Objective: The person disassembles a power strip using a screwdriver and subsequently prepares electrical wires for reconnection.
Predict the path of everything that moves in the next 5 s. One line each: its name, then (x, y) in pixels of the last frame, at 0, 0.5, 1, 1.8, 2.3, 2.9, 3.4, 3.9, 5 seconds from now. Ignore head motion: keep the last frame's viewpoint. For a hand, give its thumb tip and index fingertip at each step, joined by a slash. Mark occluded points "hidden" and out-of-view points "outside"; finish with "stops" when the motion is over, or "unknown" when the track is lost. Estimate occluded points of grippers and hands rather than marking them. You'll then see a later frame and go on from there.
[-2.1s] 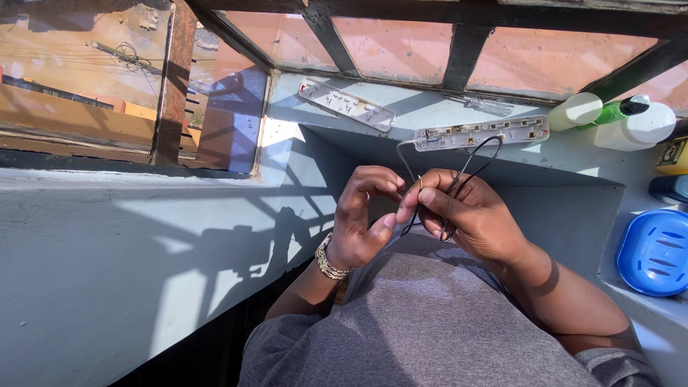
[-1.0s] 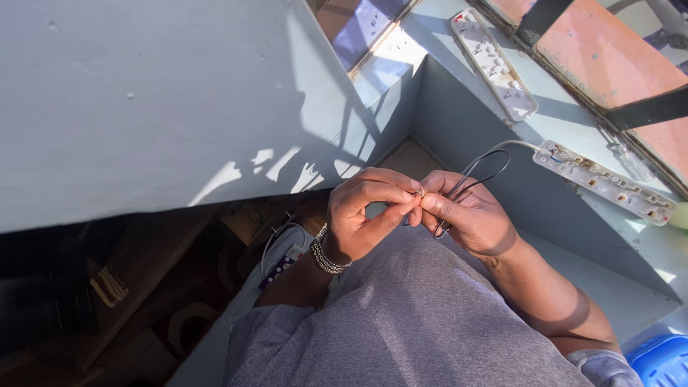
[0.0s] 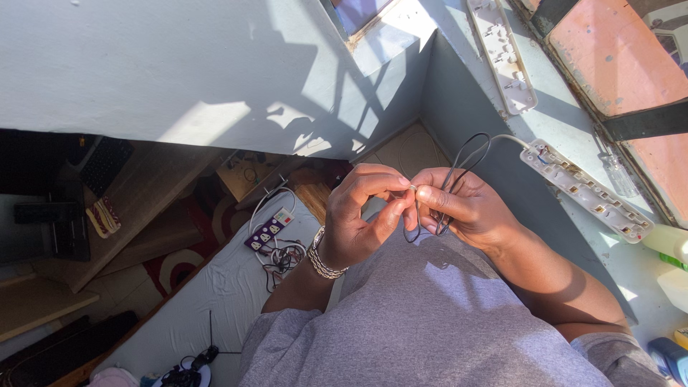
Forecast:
thin black cable with exposed inner wires: (449, 185) (454, 173) (462, 180) (491, 217) (527, 215) (553, 218) (624, 384) (542, 272) (619, 234)
left hand: (403, 199)/(402, 181) (407, 183)/(410, 158) (423, 163)/(423, 151) (449, 194)/(454, 187) (479, 197)/(484, 189) (503, 213)/(496, 212) (477, 338)/(495, 340) (484, 346)/(502, 352) (471, 150)/(468, 150)
right hand: (424, 188)/(410, 205) (432, 173)/(415, 190) (423, 177)/(424, 171) (459, 208)/(456, 206) (501, 204)/(502, 199) (516, 217)/(507, 221) (613, 383)/(536, 369) (567, 386)/outside (565, 209)/(573, 207)

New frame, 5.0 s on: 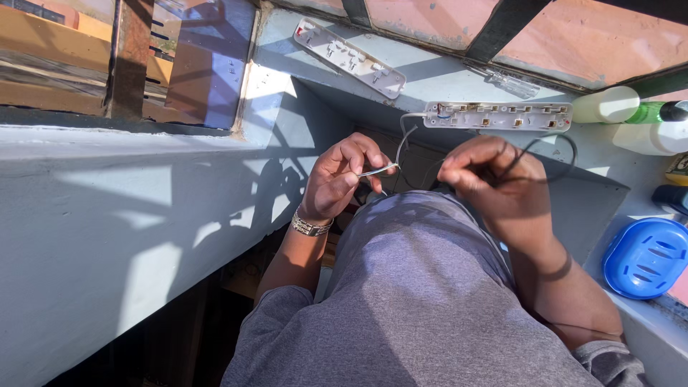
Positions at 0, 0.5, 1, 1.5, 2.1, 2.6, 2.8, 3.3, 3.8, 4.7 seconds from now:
thin black cable with exposed inner wires: (505, 167) (427, 156) (447, 144) (451, 137) (454, 146) (446, 150) (458, 147) (416, 143) (369, 147) (358, 156)
left hand: (355, 174)/(356, 172) (359, 179)/(362, 176) (356, 163)/(366, 152) (385, 168)/(386, 156) (290, 126)/(306, 132) (345, 206)/(380, 114) (293, 155)/(399, 140) (387, 149)/(396, 150) (352, 140)/(366, 139) (336, 134)/(350, 139)
right hand: (451, 174)/(457, 169) (407, 166)/(391, 160) (410, 155)/(404, 152) (404, 153)/(403, 148) (456, 128)/(444, 148) (465, 118)/(449, 131) (470, 111)/(454, 124) (437, 104)/(406, 106) (420, 180)/(421, 190) (402, 184)/(400, 194)

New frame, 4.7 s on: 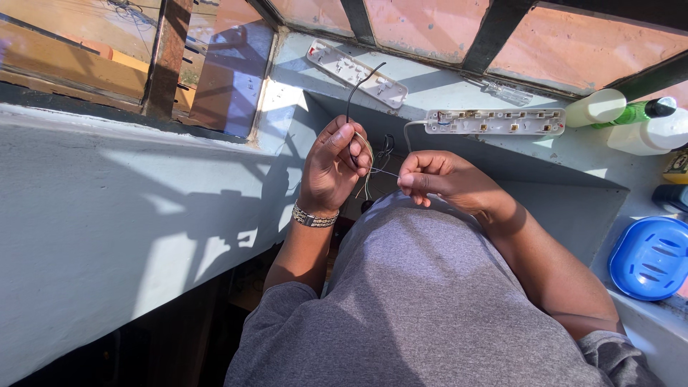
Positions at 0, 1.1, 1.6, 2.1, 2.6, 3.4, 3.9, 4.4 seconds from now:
thin black cable with exposed inner wires: (363, 151) (381, 122) (372, 128) (350, 201) (319, 292) (316, 338) (274, 332) (291, 312)
left hand: (343, 128)/(356, 133) (354, 135)/(354, 117) (353, 151)/(355, 128) (293, 183)/(309, 180) (280, 330)/(289, 322) (303, 358)/(305, 336) (262, 343)/(262, 331) (281, 322)/(282, 312)
right hand: (404, 178)/(404, 188) (389, 164)/(379, 140) (379, 153)/(380, 144) (369, 194)/(360, 189) (331, 273)/(330, 272) (322, 329)/(323, 328) (277, 294)/(275, 291) unknown

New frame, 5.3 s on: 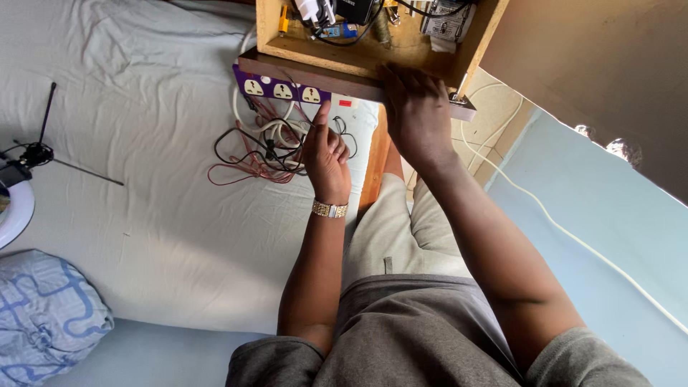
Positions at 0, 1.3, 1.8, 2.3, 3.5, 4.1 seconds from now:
thin black cable with exposed inner wires: (342, 138) (380, 190) (401, 191) (405, 180) hidden (355, 175)
wooden drawer with dark front: (365, 48) (391, 60) (391, 60) (391, 60) hidden hidden
right hand: (385, 97)/(383, 66) (389, 201)/(378, 203) (405, 198)/(393, 200) (410, 174)/(395, 175) outside outside

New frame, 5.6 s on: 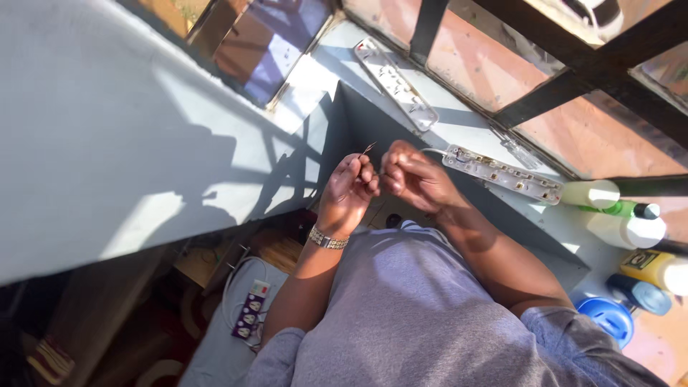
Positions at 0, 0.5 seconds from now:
thin black cable with exposed inner wires: (365, 153) (428, 159)
left hand: (353, 162)/(363, 161) (415, 157)/(420, 162)
right hand: (405, 156)/(398, 161) (462, 181)/(471, 163)

